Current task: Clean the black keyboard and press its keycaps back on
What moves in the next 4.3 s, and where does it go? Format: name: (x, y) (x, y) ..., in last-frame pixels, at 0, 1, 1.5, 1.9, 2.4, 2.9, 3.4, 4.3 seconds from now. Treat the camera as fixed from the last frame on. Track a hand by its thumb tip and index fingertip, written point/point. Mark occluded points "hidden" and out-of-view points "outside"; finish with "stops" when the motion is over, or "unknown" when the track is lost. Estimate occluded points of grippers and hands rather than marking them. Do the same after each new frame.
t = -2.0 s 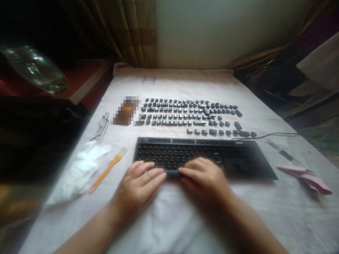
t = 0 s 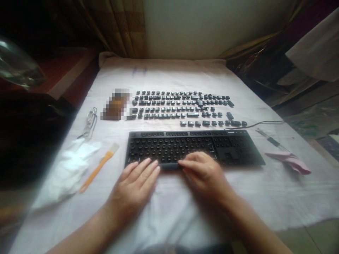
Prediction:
left hand: (154, 182)/(161, 170) (151, 178)/(160, 162) (151, 179)/(161, 166) (151, 179)/(161, 169) stops
right hand: (186, 166)/(177, 164) (185, 163)/(177, 162) (185, 164)/(177, 161) (185, 165)/(177, 163) (191, 164)/(184, 161) (193, 167)/(186, 165) (201, 163)/(193, 162) (192, 169)/(185, 166)

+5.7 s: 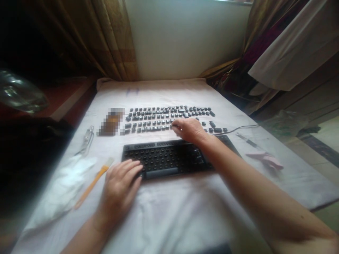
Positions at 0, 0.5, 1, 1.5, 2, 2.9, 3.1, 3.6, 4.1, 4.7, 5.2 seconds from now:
small black keycap: (174, 127) (184, 168) (190, 166) (182, 167) (173, 170) (174, 169) (174, 169) (174, 169) (175, 170) (174, 169) hidden
left hand: (136, 177)/(142, 167) (148, 179)/(148, 158) (145, 182)/(151, 144) (140, 180)/(147, 148) (166, 188)/(170, 174) (169, 187)/(173, 172) stops
right hand: (174, 129)/(172, 130) (190, 169)/(184, 166) (193, 167)/(188, 162) (185, 170)/(181, 166) (175, 171)/(172, 167) (178, 170)/(173, 166) (178, 170)/(174, 168) (177, 170)/(175, 170) (182, 172)/(176, 169) (181, 173)/(175, 171) (179, 174)/(176, 172)

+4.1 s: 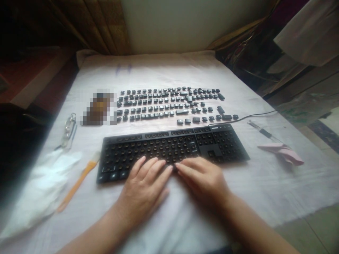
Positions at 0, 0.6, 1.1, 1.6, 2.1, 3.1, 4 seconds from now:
small black keycap: (180, 122) (180, 122) (180, 122) (180, 122) (179, 122) (182, 165) (182, 165)
left hand: (168, 186)/(171, 168) (169, 186)/(173, 170) (168, 185)/(172, 169) (168, 185)/(173, 170) (166, 184)/(172, 170) (167, 185)/(174, 174) (172, 179)/(181, 169)
right hand: (183, 170)/(175, 166) (181, 172)/(174, 168) (178, 172)/(175, 169) (192, 130)/(188, 130) (180, 123)/(180, 121) (186, 164)/(181, 161) (186, 164)/(181, 164)

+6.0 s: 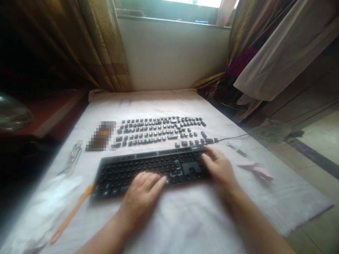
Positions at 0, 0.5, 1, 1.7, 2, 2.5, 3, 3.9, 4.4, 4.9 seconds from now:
small black keycap: (177, 145) (177, 145) (178, 145) (177, 145) (180, 143) (172, 179) (173, 179) (173, 179) (173, 177) hidden
left hand: (156, 188)/(165, 179) (158, 184)/(163, 175) (156, 183)/(159, 177) (159, 188)/(166, 183) (160, 187)/(167, 183) (163, 190)/(171, 183) stops
right hand: (203, 155)/(202, 147) (198, 141)/(193, 140) (179, 145)/(177, 145) (177, 145)/(176, 145) (180, 146)/(178, 144) (175, 181)/(171, 177) (177, 181)/(172, 178) (177, 180)/(174, 181) (176, 180)/(172, 181) (194, 148)/(190, 148)

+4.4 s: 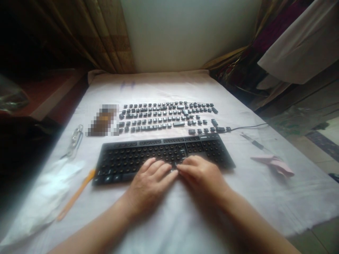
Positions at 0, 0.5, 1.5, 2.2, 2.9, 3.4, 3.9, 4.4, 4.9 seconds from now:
small black keycap: (192, 132) (192, 132) (191, 131) (190, 130) (192, 162) (193, 168) (192, 169) (188, 170) (188, 168)
left hand: (169, 180)/(177, 173) (167, 179)/(177, 173) (166, 179)/(179, 173) (166, 179)/(178, 173) (167, 180)/(178, 173) (174, 183)/(183, 176) (175, 183)/(183, 175) (175, 184)/(184, 174) (177, 181)/(186, 171)
right hand: (181, 169)/(177, 171) (204, 137)/(199, 137) (192, 129)/(190, 128) (190, 130)/(191, 132) (197, 163)/(191, 164) (197, 169)/(193, 165) (196, 170)/(191, 165) (193, 167)/(188, 169) (190, 166)/(186, 168)

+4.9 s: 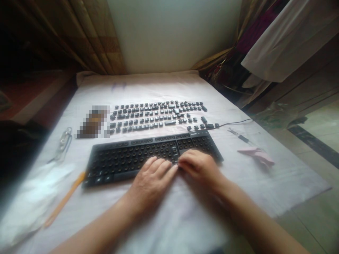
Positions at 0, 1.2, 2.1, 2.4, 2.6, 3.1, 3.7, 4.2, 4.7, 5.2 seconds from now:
small black keycap: (189, 128) (189, 128) (189, 128) (190, 128) (190, 129) (190, 140) (183, 166) (183, 165) (184, 165) (188, 166)
right hand: (181, 162)/(177, 164) (193, 154)/(186, 153) (194, 129)/(191, 127) (190, 129)/(189, 128) (190, 129)/(188, 128) (191, 141)/(189, 139) (186, 166)/(183, 164) (185, 166)/(183, 166) (188, 168)/(184, 168) (197, 145)/(193, 146)

